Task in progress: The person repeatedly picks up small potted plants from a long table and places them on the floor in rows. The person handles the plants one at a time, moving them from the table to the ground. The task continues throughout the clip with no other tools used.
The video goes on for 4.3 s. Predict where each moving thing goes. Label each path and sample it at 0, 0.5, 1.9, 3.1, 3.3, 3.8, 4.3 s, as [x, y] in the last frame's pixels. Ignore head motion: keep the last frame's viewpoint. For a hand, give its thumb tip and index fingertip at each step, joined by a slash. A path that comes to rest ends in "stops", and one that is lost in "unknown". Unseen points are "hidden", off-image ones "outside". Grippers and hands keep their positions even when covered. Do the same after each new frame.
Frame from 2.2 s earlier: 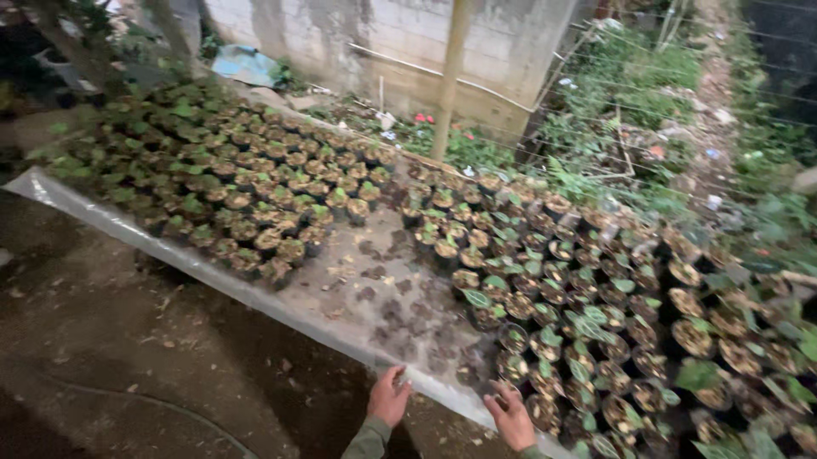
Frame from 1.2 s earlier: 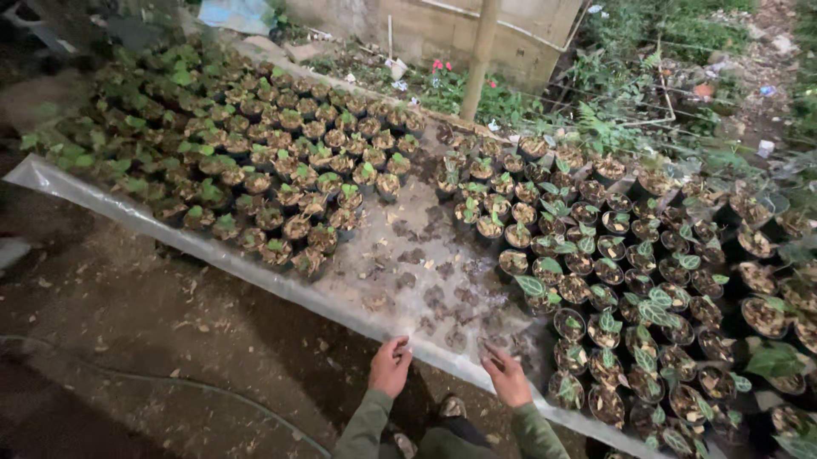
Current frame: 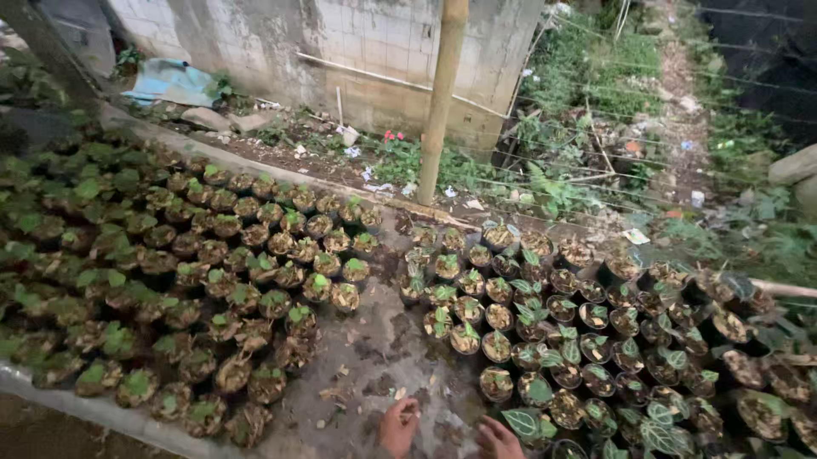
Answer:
small pot with narrow striped green leaf: [438, 324] [438, 324] [439, 297] [447, 418] [466, 438] outside outside
left hand: [423, 405]/[421, 395] [413, 366]/[410, 356] [429, 288]/[427, 284] [429, 411]/[429, 400] [448, 423]/[447, 413] [491, 455]/[492, 441] outside
right hand: [477, 421]/[477, 413] [444, 368]/[446, 361] [439, 311]/[450, 309] [465, 428]/[465, 417] [485, 447]/[485, 438] outside outside

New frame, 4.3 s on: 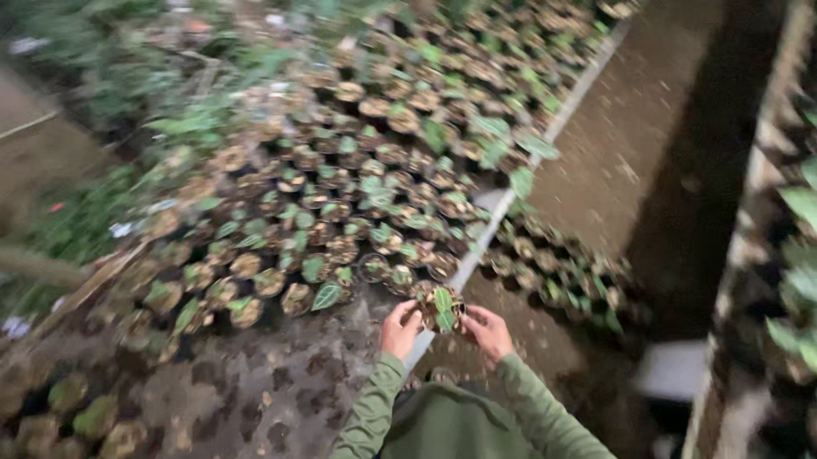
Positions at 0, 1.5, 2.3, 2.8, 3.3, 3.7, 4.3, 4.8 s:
small pot with narrow striped green leaf: [440, 309] [689, 347] [644, 319] [647, 328] [647, 328] hidden hidden hidden
left hand: [418, 313]/[417, 303] [595, 359]/[592, 353] [555, 344]/[551, 339] [568, 338]/[566, 332] [588, 342]/[582, 336] [561, 341]/[554, 332] [426, 359]/[416, 350] [378, 358]/[367, 352]
right hand: [465, 317]/[463, 308] [631, 396]/[630, 394] [600, 350]/[604, 352] [594, 358]/[596, 358] [604, 362]/[599, 356] [594, 327]/[585, 319] [481, 313]/[471, 308] [428, 289]/[418, 285]

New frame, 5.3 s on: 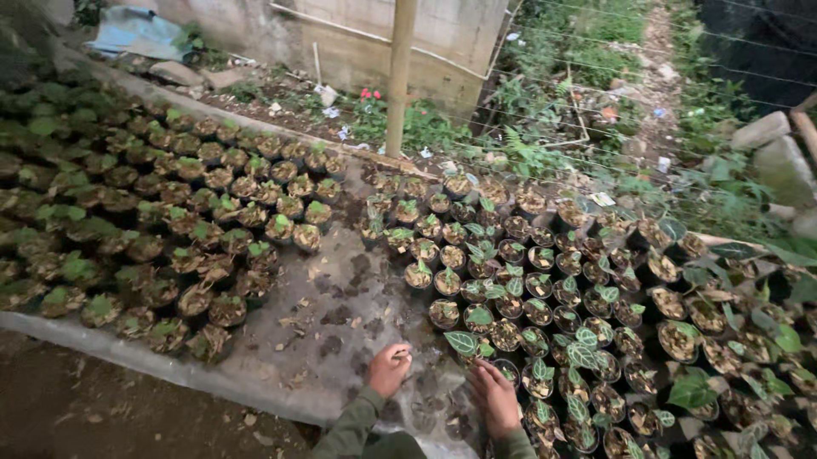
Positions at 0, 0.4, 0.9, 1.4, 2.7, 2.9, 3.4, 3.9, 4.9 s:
small pot with dark white-veined leaves: [371, 231] [371, 231] [371, 231] [362, 212] [371, 314] [397, 342] [438, 410] outside outside
left hand: [411, 356]/[409, 345] [393, 342]/[391, 332] [366, 296]/[367, 293] [363, 234]/[353, 228] [364, 308]/[366, 303] [381, 338]/[379, 325] [417, 398]/[426, 387] [440, 448]/[449, 435] outside
right hand: [483, 369]/[475, 360] [456, 350]/[449, 344] [418, 329]/[416, 327] [397, 276]/[396, 274] [398, 334]/[400, 331] [408, 361]/[411, 357] [443, 439]/[449, 431] outside outside

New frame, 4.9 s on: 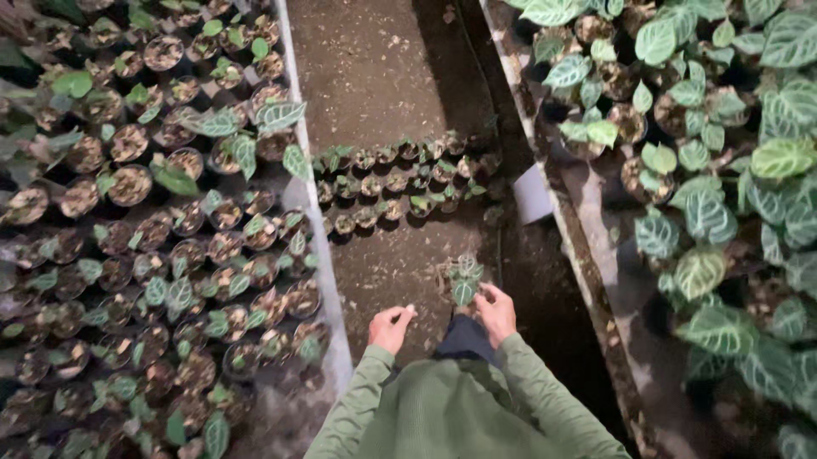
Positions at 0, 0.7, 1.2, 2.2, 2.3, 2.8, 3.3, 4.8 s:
small pot with dark white-veined leaves: [460, 279] [488, 233] [468, 232] [460, 231] [463, 237] [463, 237] [463, 237] hidden
left hand: [410, 310]/[410, 313] [484, 232]/[482, 230] [464, 230]/[461, 225] [448, 237]/[445, 234] [446, 241]/[443, 236] [446, 238]/[442, 235] [439, 243]/[431, 239] [312, 414]/[305, 415]
right hand: [476, 297]/[477, 286] [506, 219]/[506, 216] [482, 219]/[481, 214] [469, 219]/[469, 216] [470, 222]/[470, 219] [485, 223]/[482, 224] [474, 198]/[470, 203] [287, 351]/[283, 355]

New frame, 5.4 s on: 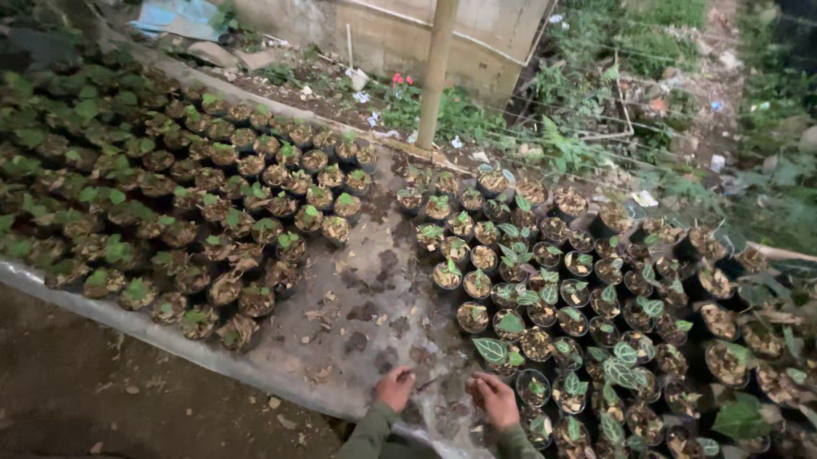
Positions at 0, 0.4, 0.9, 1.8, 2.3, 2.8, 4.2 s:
small pot with light green pointed leaves: [430, 237] [430, 237] [430, 237] [425, 220] [381, 249] [399, 313] outside
left hand: [419, 370]/[415, 362] [398, 328]/[400, 321] [401, 263]/[398, 260] [421, 236]/[416, 227] [374, 255]/[371, 254] [390, 316]/[389, 302] outside
right hand: [476, 372]/[469, 365] [446, 353]/[443, 348] [434, 323]/[433, 320] [424, 319]/[423, 319] [419, 327]/[419, 324] [417, 339]/[419, 334] outside

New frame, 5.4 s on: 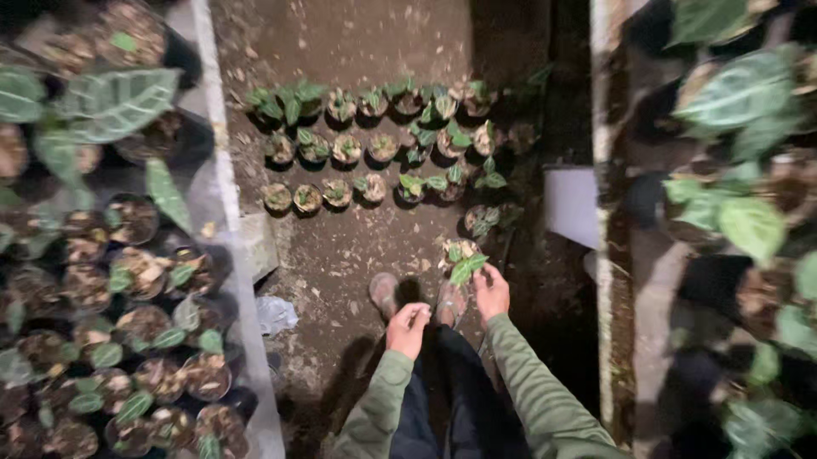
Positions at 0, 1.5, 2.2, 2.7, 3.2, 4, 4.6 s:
small pot with light green pointed leaves: [462, 260] [453, 201] [430, 230] hidden hidden hidden hidden
left hand: [425, 312]/[428, 309] [407, 248]/[407, 245] [383, 291]/[382, 286] [293, 439]/[291, 428] outside outside outside
right hand: [476, 273]/[480, 265] [461, 213]/[463, 208] [432, 276]/[431, 264] [334, 368]/[329, 344] outside outside outside

